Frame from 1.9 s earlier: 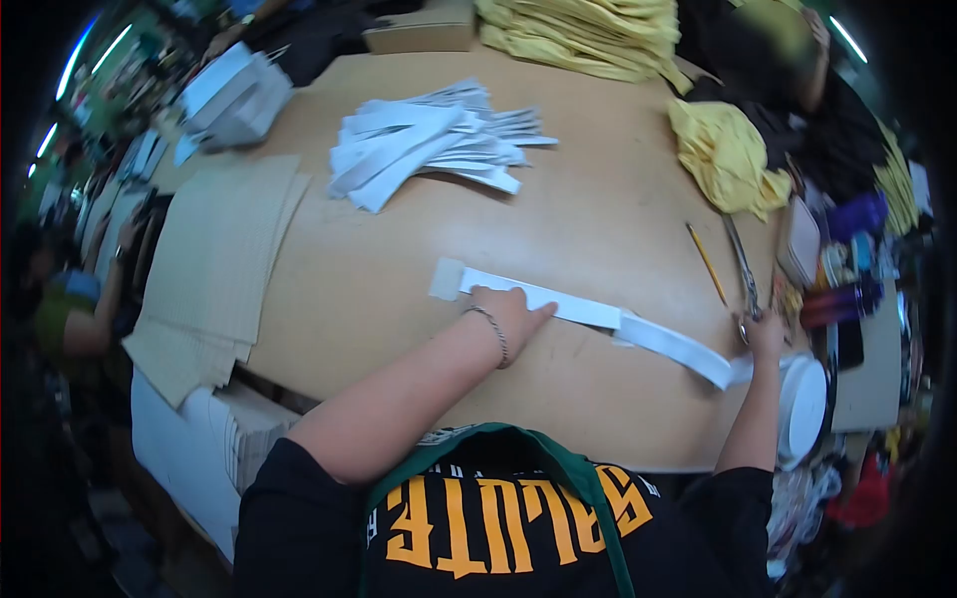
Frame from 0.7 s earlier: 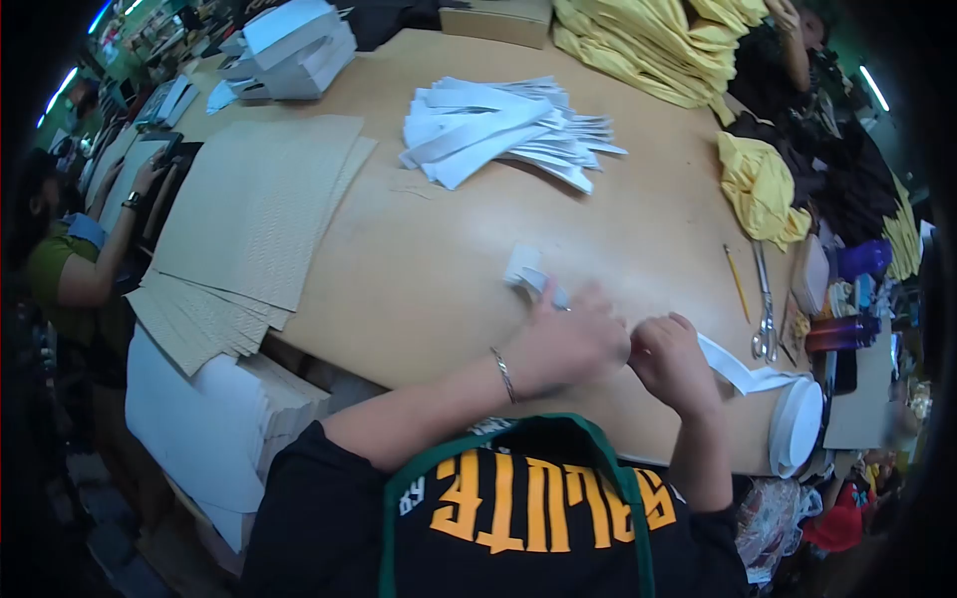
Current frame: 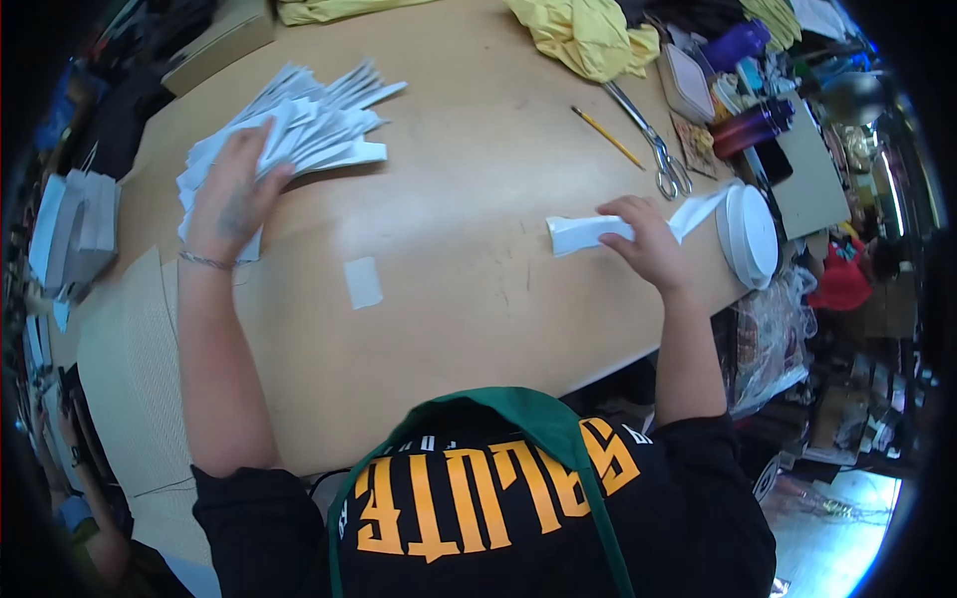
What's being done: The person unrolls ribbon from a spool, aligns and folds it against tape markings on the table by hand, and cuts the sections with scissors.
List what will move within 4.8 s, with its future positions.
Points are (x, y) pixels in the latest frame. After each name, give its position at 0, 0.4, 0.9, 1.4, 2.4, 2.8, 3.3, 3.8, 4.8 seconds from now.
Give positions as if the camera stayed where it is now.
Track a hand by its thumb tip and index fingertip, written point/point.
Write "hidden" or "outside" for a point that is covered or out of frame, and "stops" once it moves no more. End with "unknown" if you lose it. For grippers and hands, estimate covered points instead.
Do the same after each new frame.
long white ribbon: (621, 229) (624, 234) (603, 238) (578, 229) (583, 264) (586, 258) (581, 259) (580, 262) (560, 240)
left hand: (280, 168)/(271, 132) (529, 283)/(525, 249) (582, 261)/(579, 259) (488, 298)/(480, 304) (470, 295)/(462, 288) (465, 280)/(459, 272) (461, 282)/(457, 274) (463, 285)/(461, 281) (413, 272)/(418, 274)
right hand: (606, 240)/(605, 208) (580, 250)/(581, 230) (641, 243)/(652, 210) (723, 252)/(747, 225) (489, 306)/(497, 302) (483, 291)/(491, 289) (480, 289)/(489, 291) (492, 308)/(508, 296) (713, 201)/(738, 192)

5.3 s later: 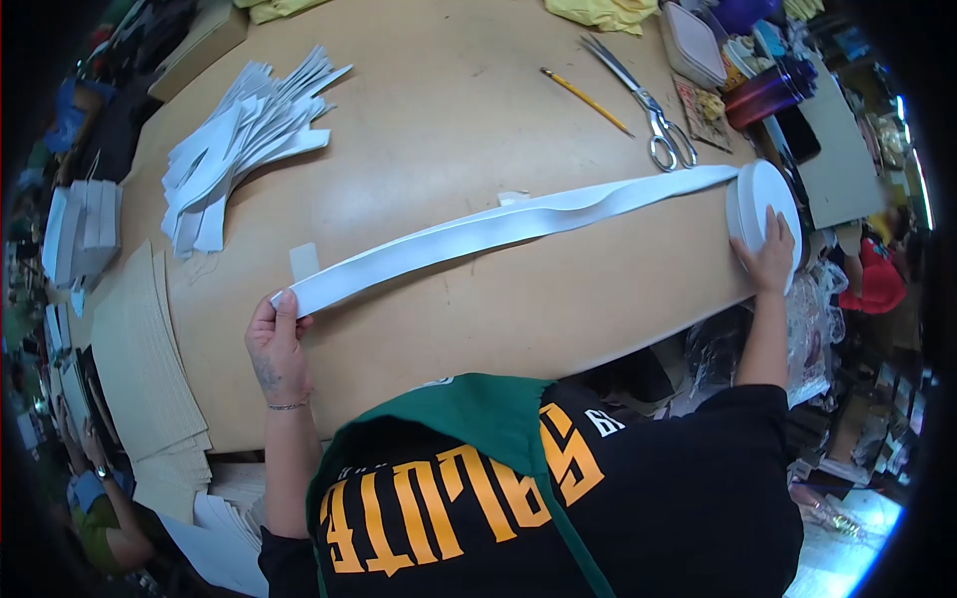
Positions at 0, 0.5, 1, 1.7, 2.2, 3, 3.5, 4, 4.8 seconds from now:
long white ribbon: (508, 224) (450, 248) (453, 250) (455, 248) (479, 240) (462, 243) (459, 238) (454, 239) (451, 239)
left hand: (282, 290)/(296, 290) (293, 301)/(301, 302) (309, 273)/(307, 258) (316, 269)/(318, 267) (315, 269)/(314, 263) (329, 295)/(325, 273) stops
right hand: (739, 240)/(771, 206) (347, 330)/(317, 262) (342, 270)/(345, 263) (351, 271)/(353, 265) (364, 267)/(372, 259) (360, 248)/(356, 240) (358, 247)/(346, 241) stops

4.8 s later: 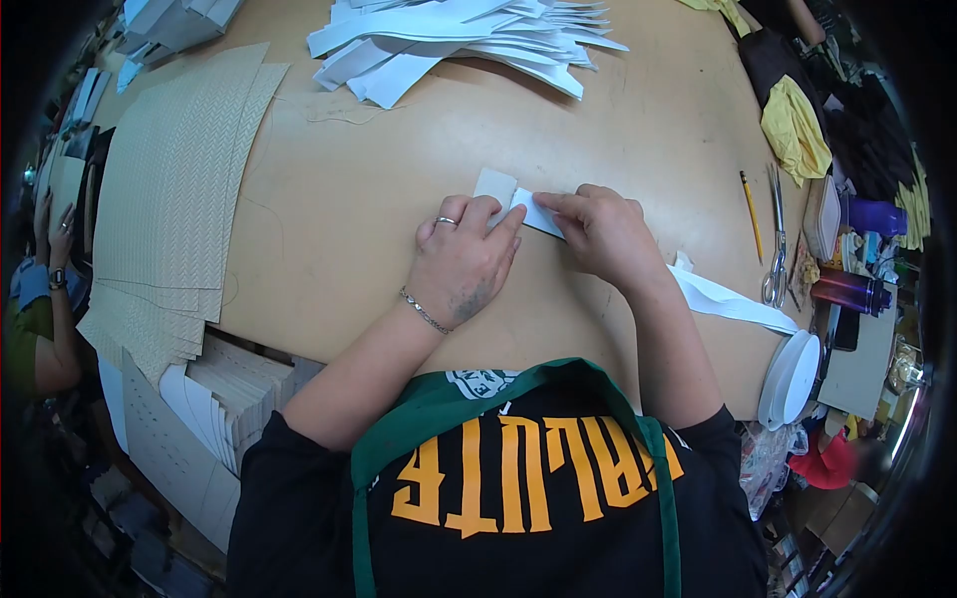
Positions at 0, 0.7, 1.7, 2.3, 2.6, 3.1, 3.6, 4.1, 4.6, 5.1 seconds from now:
long white ribbon: (670, 281) (670, 281) (674, 283) (668, 282) (686, 269) (687, 276) (676, 269) stops
right hand: (563, 217)/(545, 202) (562, 215)/(543, 198) (560, 216)/(541, 197) (611, 272)/(605, 222) (709, 310)/(703, 267) (717, 287)/(725, 265) (541, 232)/(537, 206) stops

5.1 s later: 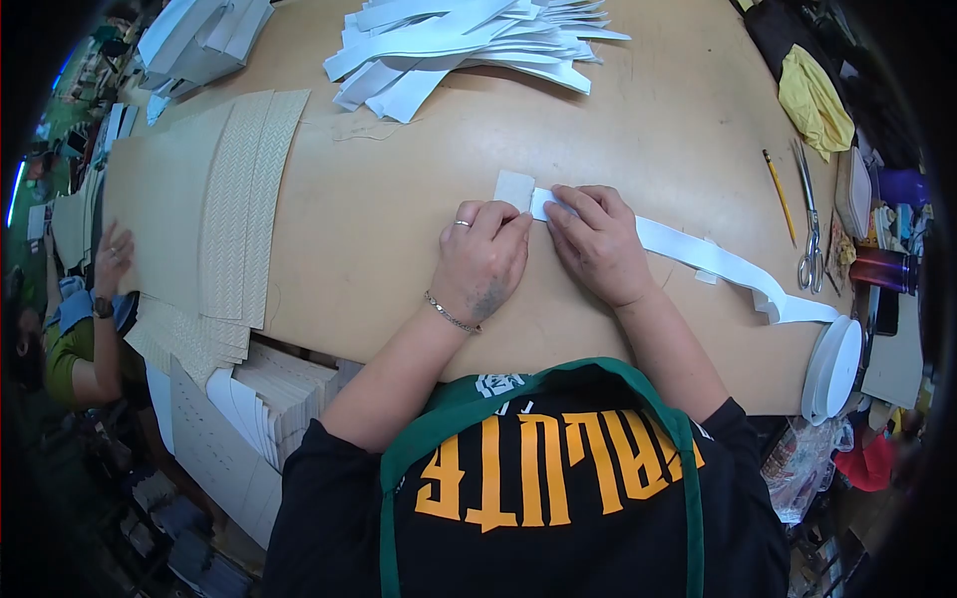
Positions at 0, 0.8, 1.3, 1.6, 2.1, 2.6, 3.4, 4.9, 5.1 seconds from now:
long white ribbon: (691, 251) (693, 253) (692, 253) (692, 252) (692, 253) (691, 253) (707, 257) (710, 265) (713, 264)
left hand: (518, 235)/(527, 220) (519, 233)/(528, 218) (519, 233)/(526, 217) (519, 234)/(526, 218) (518, 235)/(527, 215) (518, 231)/(519, 222) (522, 233)/(531, 216) (606, 312)/(636, 232) (605, 313)/(636, 231)
right hand: (557, 228)/(553, 209) (555, 229)/(549, 209) (553, 228)/(550, 210) (552, 227)/(549, 209) (555, 226)/(552, 207) (552, 225)/(545, 205) (550, 227)/(554, 212) (743, 291)/(758, 283) (775, 309)/(793, 307)

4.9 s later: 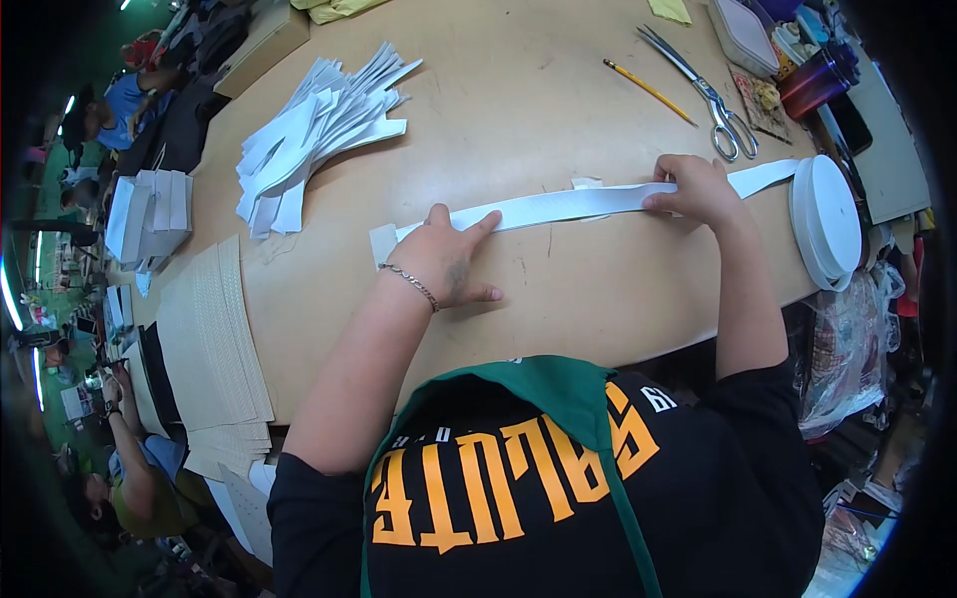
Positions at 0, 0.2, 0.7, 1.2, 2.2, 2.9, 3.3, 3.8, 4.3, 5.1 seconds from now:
silver scissors: (707, 96) (707, 96) (707, 96) (707, 96) (707, 96) (707, 96) (707, 96) (707, 96) (707, 96) (729, 88)
long white ribbon: (586, 202) (584, 199) (588, 202) (587, 197) (560, 200) (584, 199) stops
left hand: (493, 299)/(492, 217) (493, 300)/(492, 216) (492, 301)/(493, 217) (491, 300)/(493, 216) (489, 303)/(475, 223) (484, 291)/(467, 225) (555, 283)/(540, 212) (552, 287)/(535, 217) (552, 292)/(531, 220) unknown
right hand: (651, 204)/(666, 186) (692, 200)/(717, 185) (645, 196)/(644, 182) (540, 274)/(564, 219) (545, 268)/(559, 208) (536, 273)/(549, 210) (539, 274)/(550, 212) (537, 273)/(546, 213) (720, 123)/(722, 113) (742, 118)/(755, 128)

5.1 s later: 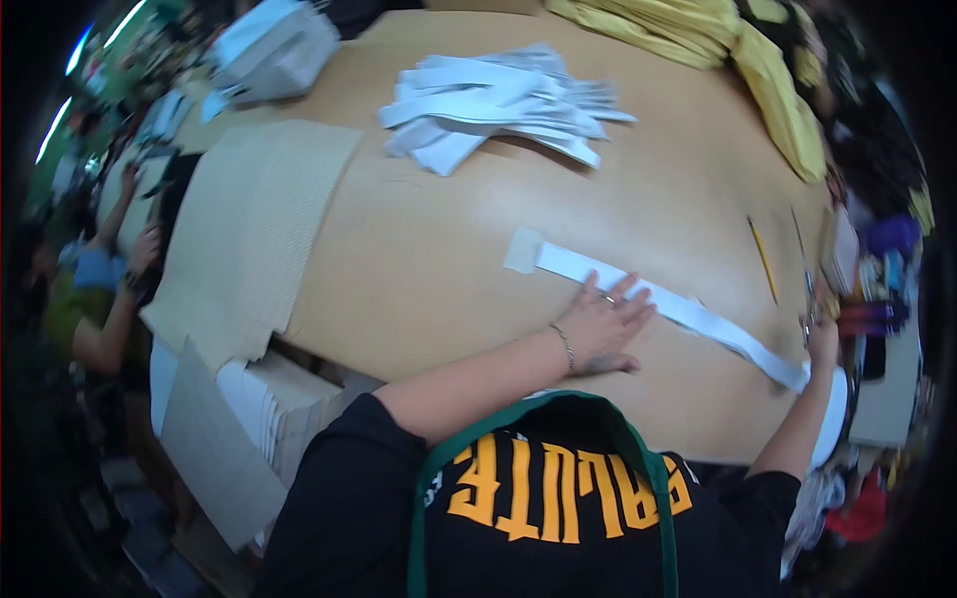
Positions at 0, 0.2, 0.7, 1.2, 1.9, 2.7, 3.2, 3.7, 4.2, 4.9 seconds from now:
silver scissors: (809, 287) (808, 352) (656, 430) (668, 403) (676, 381) (665, 389) (687, 391) (787, 335) (795, 286) (795, 286)
long white ribbon: (680, 311) (680, 311) (680, 311) (680, 311) (680, 311) (680, 311) (680, 311) (680, 311) (750, 346) (741, 343)
right hand: (804, 314)/(808, 327) (794, 389)/(773, 388) (638, 473)/(624, 482) (650, 441)/(638, 459) (654, 435)/(644, 449) (632, 433)/(640, 453) (675, 459)/(650, 448) (764, 381)/(770, 387) (690, 336)/(702, 316) (668, 314)/(673, 293)

